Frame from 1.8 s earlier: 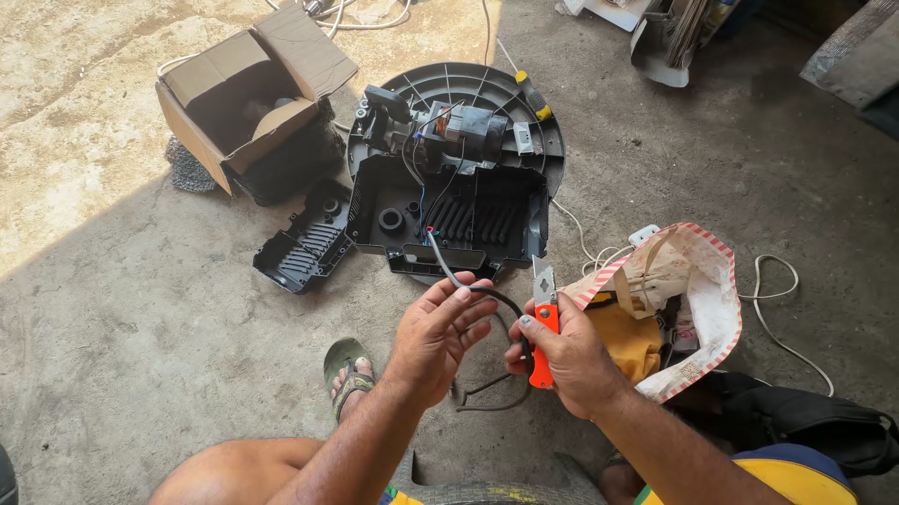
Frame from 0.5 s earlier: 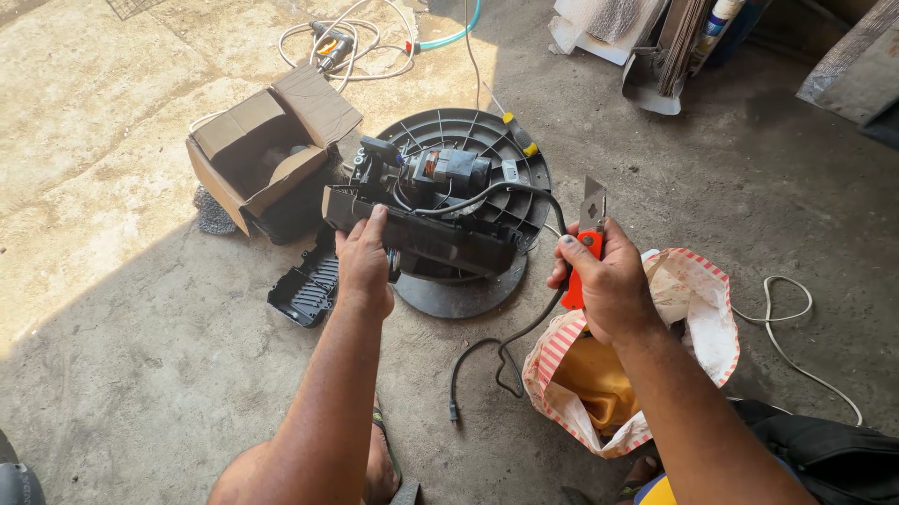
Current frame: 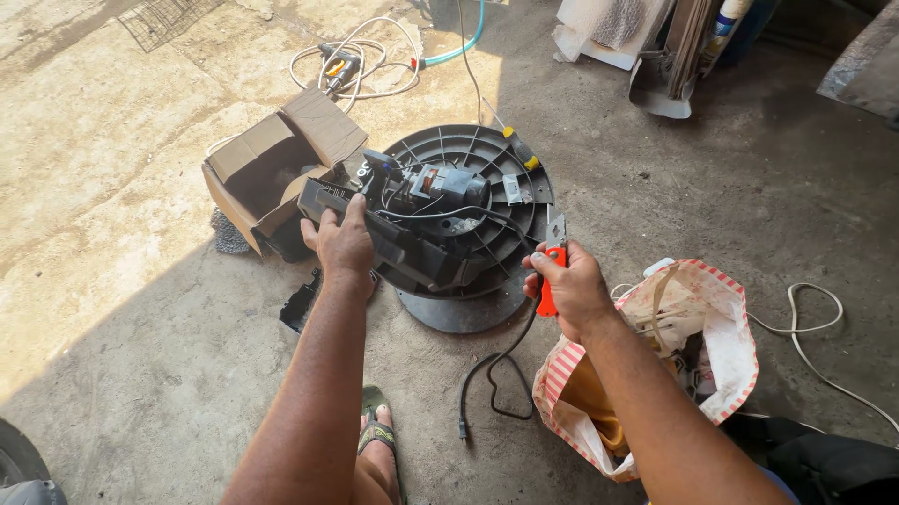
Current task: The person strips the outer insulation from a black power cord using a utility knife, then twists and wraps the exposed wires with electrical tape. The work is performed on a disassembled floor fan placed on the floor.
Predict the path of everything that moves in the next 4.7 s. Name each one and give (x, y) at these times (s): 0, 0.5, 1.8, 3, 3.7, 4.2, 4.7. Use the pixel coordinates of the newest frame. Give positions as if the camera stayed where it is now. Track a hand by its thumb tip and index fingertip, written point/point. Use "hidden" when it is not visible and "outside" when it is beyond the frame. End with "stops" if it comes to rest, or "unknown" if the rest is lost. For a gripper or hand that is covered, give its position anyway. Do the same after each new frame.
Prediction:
orange utility knife: (553, 267) (520, 280) (509, 299) (497, 306) (490, 306) (505, 300) (506, 303)
black power cord: (539, 278) (505, 306) (487, 294) (483, 310) (472, 305) (460, 296) (475, 286)
large black plastic housing: (382, 238) (376, 231) (349, 237) stops
left hand: (356, 194)/(340, 205) (344, 180)/(342, 176) (481, 293)/(488, 289) (479, 304)/(482, 297) (472, 301)/(473, 299) (461, 274)/(458, 273) (458, 271)/(467, 269)
right hand: (537, 257)/(538, 252) (503, 276)/(506, 271) (493, 294)/(495, 288) (488, 309)/(486, 288) (479, 306)/(476, 286) (496, 306)/(497, 289) (499, 307)/(501, 288)

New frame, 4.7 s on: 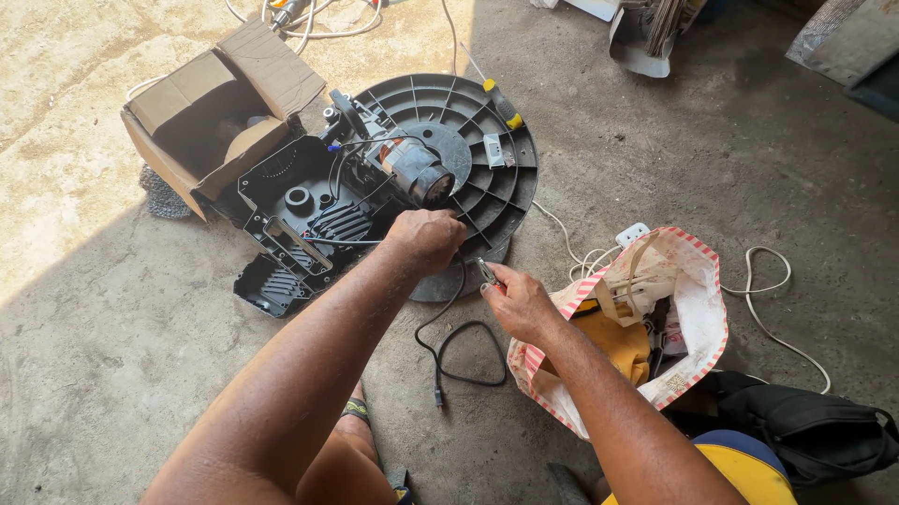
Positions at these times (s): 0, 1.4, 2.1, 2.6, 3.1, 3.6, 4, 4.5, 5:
orange utility knife: (494, 282) (482, 285) (478, 285) (479, 285) (477, 288) (479, 290) (492, 306) (517, 273) (521, 262)
left hand: (444, 249)/(454, 246) (454, 259)/(462, 257) (454, 260)/(462, 258) (453, 260)/(460, 258) (454, 260)/(461, 258) (453, 260)/(462, 258) (448, 252)/(455, 250) (468, 290)/(462, 284) (457, 264)/(450, 256)
right hand: (488, 287)/(489, 266) (479, 289)/(483, 264) (475, 289)/(477, 259) (479, 296)/(484, 266) (476, 297)/(481, 264) (475, 300)/(484, 266) (481, 308)/(496, 279) (501, 264)/(502, 254) (520, 245)/(513, 238)

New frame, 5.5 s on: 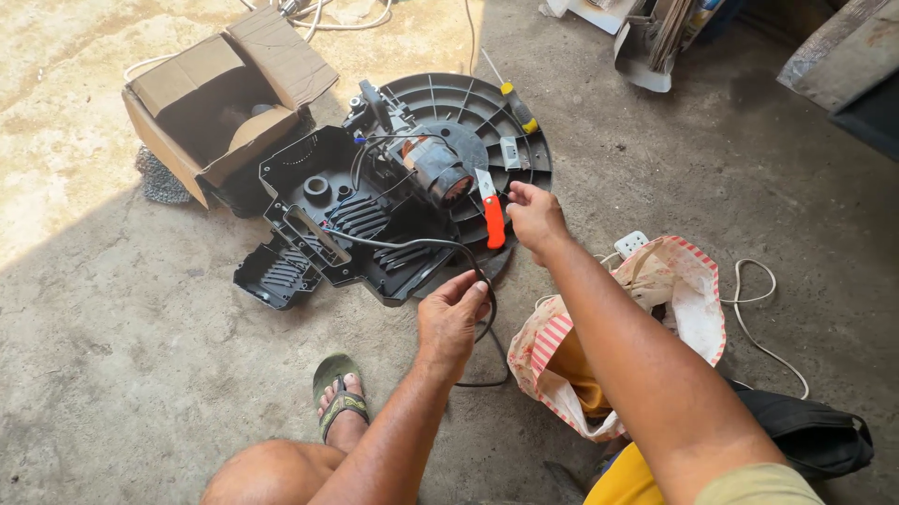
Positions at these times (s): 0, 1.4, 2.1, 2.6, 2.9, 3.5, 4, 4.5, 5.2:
left hand: (483, 283)/(484, 270) (485, 285)/(489, 281) (484, 283)/(491, 284) (486, 284)/(493, 286) (486, 283)/(492, 284) (487, 284)/(495, 283) (485, 283)/(491, 289) (485, 286)/(492, 288) (480, 283)/(488, 282)
right hand: (508, 202)/(510, 179) (495, 285)/(493, 288) (503, 278)/(500, 290) (504, 278)/(498, 293) (500, 277)/(496, 291) stops

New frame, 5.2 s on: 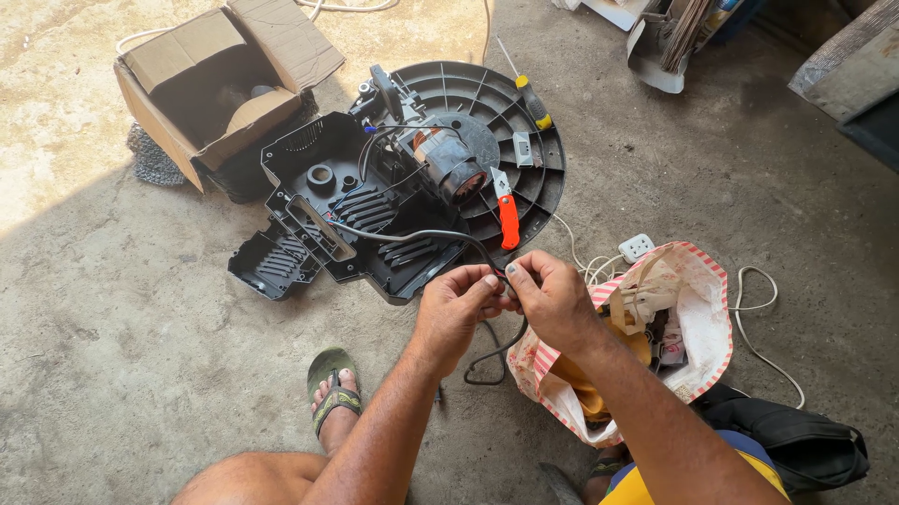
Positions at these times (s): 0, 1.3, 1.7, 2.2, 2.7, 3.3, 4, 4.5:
orange utility knife: (506, 209) (506, 209) (506, 209) (506, 209) (505, 206) (573, 243) (527, 296) (529, 293)
black power cord: (501, 279) (490, 280) (485, 283) (480, 282) (466, 276) (478, 282) stops
left hand: (493, 276)/(500, 275) (484, 284)/(488, 289) (479, 282)/(485, 287) (472, 279)/(481, 281) (467, 286)/(476, 288) (481, 295)/(481, 281) stops
right hand: (513, 270)/(511, 279) (495, 284)/(497, 277) (494, 274)/(484, 282) (494, 275)/(486, 270) (512, 216)/(534, 199) (570, 258)/(576, 235) (530, 307)/(524, 274) (530, 306)/(525, 272)

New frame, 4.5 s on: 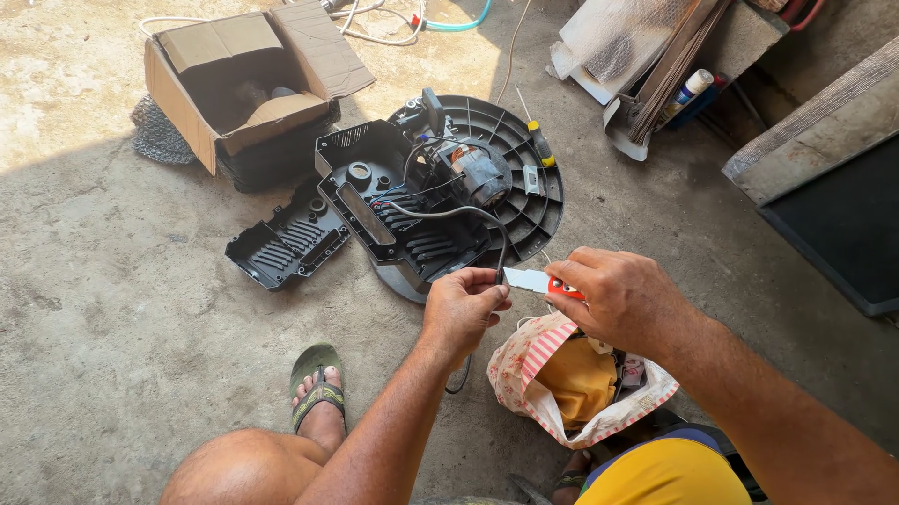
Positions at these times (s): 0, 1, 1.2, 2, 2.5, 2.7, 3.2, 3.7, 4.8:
orange utility knife: (556, 285) (556, 271) (561, 260) (521, 216) (519, 231) stops
right hand: (552, 299)/(548, 270) (548, 286)/(549, 260) (552, 276)/(555, 253) (519, 225)/(529, 210) (516, 292)/(511, 291) (518, 289)/(516, 295) (518, 285)/(511, 297) (512, 282)/(512, 286) (516, 285)/(514, 293)

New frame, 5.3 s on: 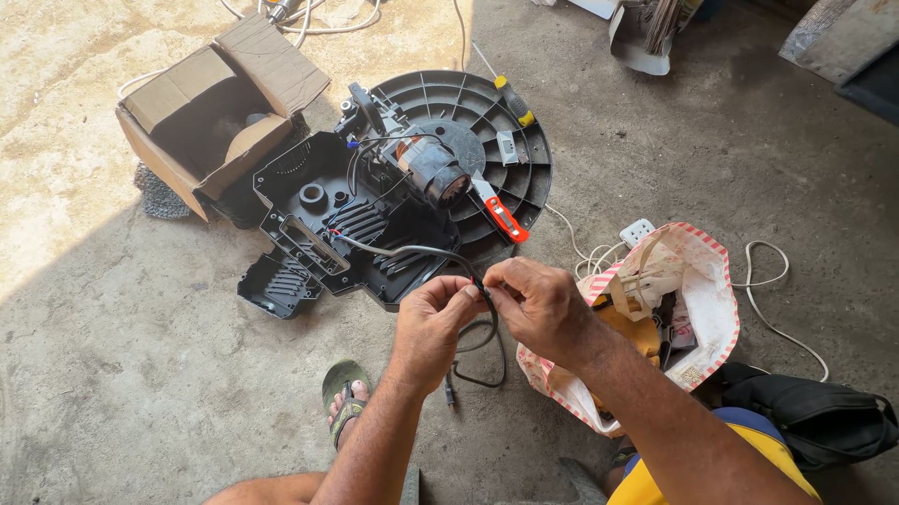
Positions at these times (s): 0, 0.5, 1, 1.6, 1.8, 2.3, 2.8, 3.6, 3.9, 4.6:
left hand: (473, 288)/(478, 289) (474, 299)/(475, 302) (470, 279)/(482, 283) (472, 273)/(482, 267) (470, 272)/(478, 273) (472, 279)/(476, 273) (477, 286)/(479, 279) (470, 289)/(479, 291) (469, 283)/(480, 282) (472, 278)/(481, 277)

